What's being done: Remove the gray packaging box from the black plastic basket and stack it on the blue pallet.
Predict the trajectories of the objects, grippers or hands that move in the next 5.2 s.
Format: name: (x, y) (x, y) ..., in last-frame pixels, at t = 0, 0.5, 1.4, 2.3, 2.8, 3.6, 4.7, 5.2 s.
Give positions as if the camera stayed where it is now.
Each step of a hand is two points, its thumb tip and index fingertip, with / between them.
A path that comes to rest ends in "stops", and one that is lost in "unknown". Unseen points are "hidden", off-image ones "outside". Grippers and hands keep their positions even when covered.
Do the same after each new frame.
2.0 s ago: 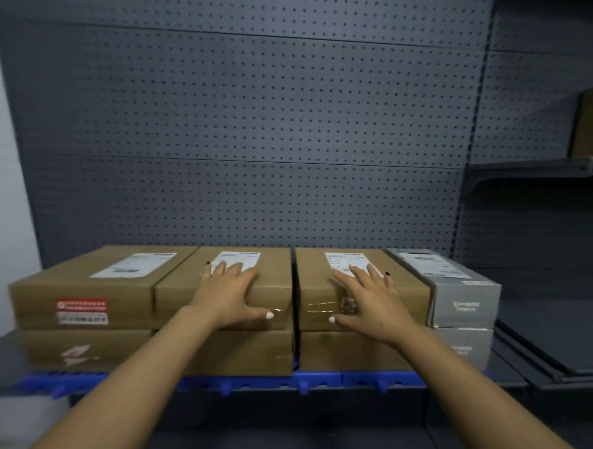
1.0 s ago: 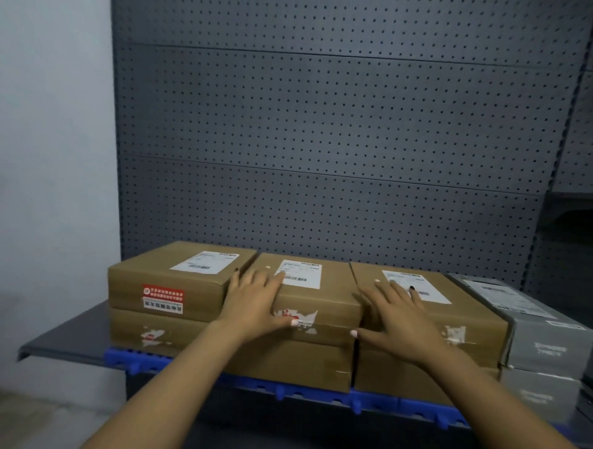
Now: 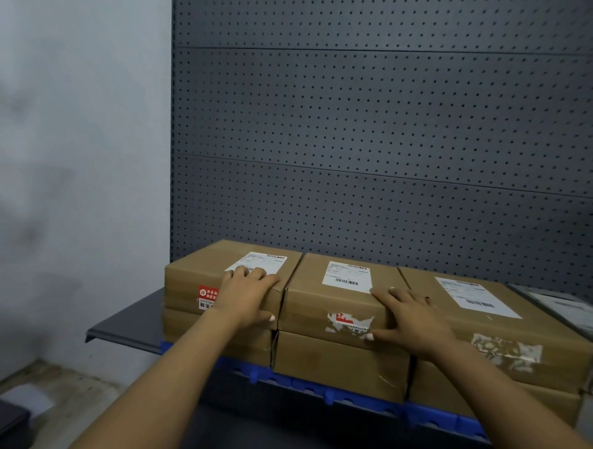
left hand: (278, 312)/(280, 269) (292, 322)/(281, 269) (302, 311)/(284, 262) (426, 337)/(420, 282) (476, 355)/(472, 297) outside outside unknown
right hand: (364, 331)/(371, 283) (364, 331)/(371, 283) (370, 323)/(379, 272) (486, 350)/(497, 297) (561, 372)/(583, 320) outside unknown

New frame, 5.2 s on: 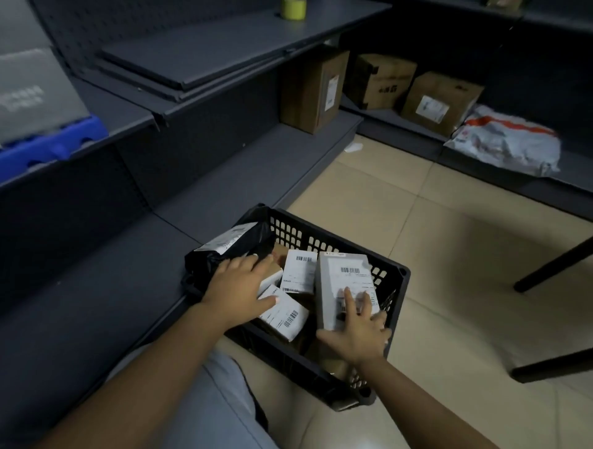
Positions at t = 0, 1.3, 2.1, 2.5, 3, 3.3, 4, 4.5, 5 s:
gray packaging box: (346, 292) hidden outside outside outside outside outside outside outside

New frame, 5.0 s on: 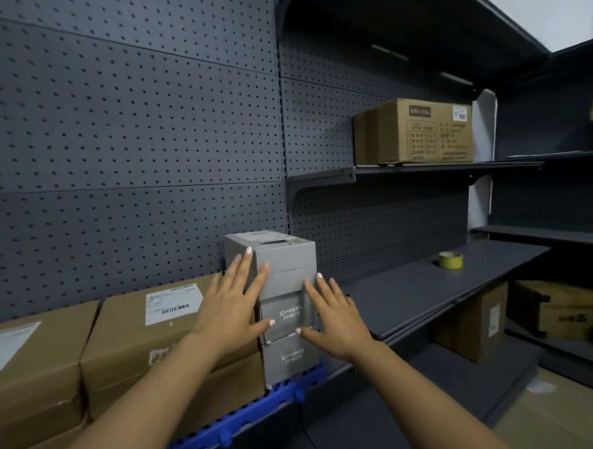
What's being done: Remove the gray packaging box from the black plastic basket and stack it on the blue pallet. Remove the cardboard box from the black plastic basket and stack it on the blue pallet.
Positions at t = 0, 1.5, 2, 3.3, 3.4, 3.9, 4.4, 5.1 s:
left hand: (277, 315)/(264, 256) outside outside outside outside outside outside outside
right hand: (297, 326)/(308, 276) outside outside outside outside outside/(490, 429) outside outside

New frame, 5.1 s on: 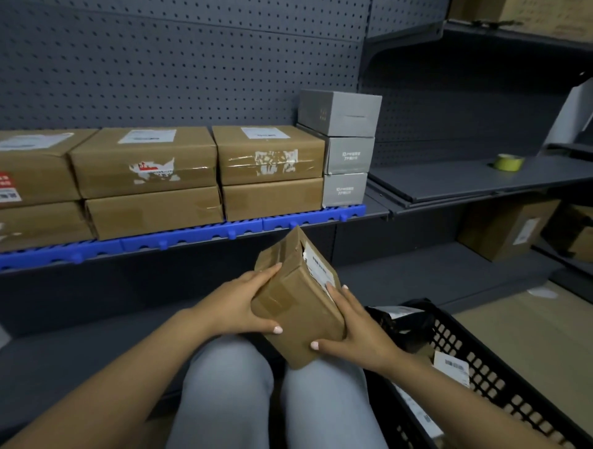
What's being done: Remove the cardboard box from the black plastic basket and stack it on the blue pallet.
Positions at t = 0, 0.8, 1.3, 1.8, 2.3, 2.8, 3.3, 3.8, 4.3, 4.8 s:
taped brown cardboard box with shipping label: (298, 296) (311, 115) (281, 94) (278, 110) (284, 109) (286, 110) (286, 112) (286, 112) hidden hidden
left hand: (283, 330)/(282, 258) (291, 174)/(247, 66) (277, 111)/(228, 55) (275, 116)/(232, 52) (280, 109)/(255, 54) (282, 107)/(253, 48) (304, 126)/(288, 78) (387, 272)/(380, 233) (427, 356)/(421, 319) (415, 372)/(410, 332)
right hand: (310, 345)/(327, 279) (334, 173)/(354, 98) (298, 108)/(302, 59) (297, 103)/(298, 62) (323, 115)/(329, 83) (326, 119)/(333, 82) (366, 176)/(367, 136) (432, 283)/(434, 245) (471, 375)/(475, 335) (452, 400)/(462, 371)

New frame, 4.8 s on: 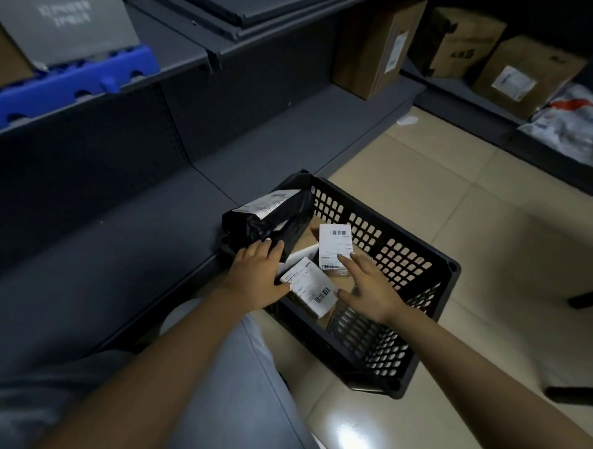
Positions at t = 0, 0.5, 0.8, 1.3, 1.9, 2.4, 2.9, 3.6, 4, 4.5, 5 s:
black plastic parcel with white label: (269, 218) (268, 219) (269, 217) (267, 216) (284, 216) (282, 215) (282, 213) (341, 252) (346, 253) (343, 231) (343, 231)
small brown box with white label: (335, 246) (335, 246) (335, 246) (335, 246) (335, 246) (335, 246) (335, 246) hidden hidden hidden (327, 224)
left hand: (292, 281)/(280, 234) (255, 255)/(239, 206) (252, 258)/(238, 202) (257, 256)/(243, 208) (283, 256)/(281, 218) (297, 248)/(270, 216) (294, 245)/(272, 215) (343, 306)/(328, 258) (343, 279)/(319, 236) (280, 252)/(269, 225) (290, 257)/(284, 227)
right hand: (334, 289)/(341, 252) (284, 244)/(294, 203) (258, 250)/(271, 201) (270, 252)/(274, 203) (286, 258)/(300, 211) (283, 246)/(294, 213) (287, 246)/(294, 205) (342, 307)/(353, 265) (350, 274)/(360, 248) (294, 246)/(293, 218) (300, 269)/(308, 251)

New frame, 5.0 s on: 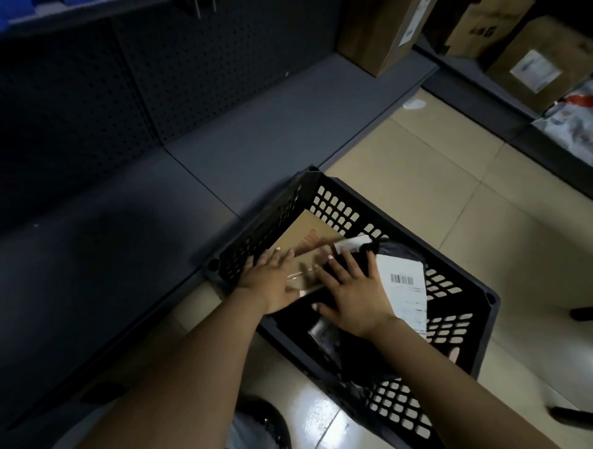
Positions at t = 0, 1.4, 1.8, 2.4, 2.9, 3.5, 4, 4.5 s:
cardboard box with red MAKEUP print: (304, 236) (304, 236) (306, 250) (304, 249) (319, 240) (433, 189) hidden hidden
small brown box with white label: (350, 246) (377, 264) (377, 264) (377, 264) (377, 264) hidden hidden hidden
small taped brown carton: (304, 273) (324, 304) (324, 304) (324, 304) (324, 304) hidden hidden hidden
left hand: (300, 287)/(291, 245) (315, 285)/(284, 250) (302, 297)/(276, 249) (285, 297)/(283, 244) (293, 284)/(303, 229) (356, 272)/(429, 138) unknown
right hand: (315, 305)/(321, 276) (301, 257)/(305, 232) (317, 291)/(335, 263) (291, 311)/(313, 256) (306, 297)/(341, 252) (375, 296)/(452, 208) unknown

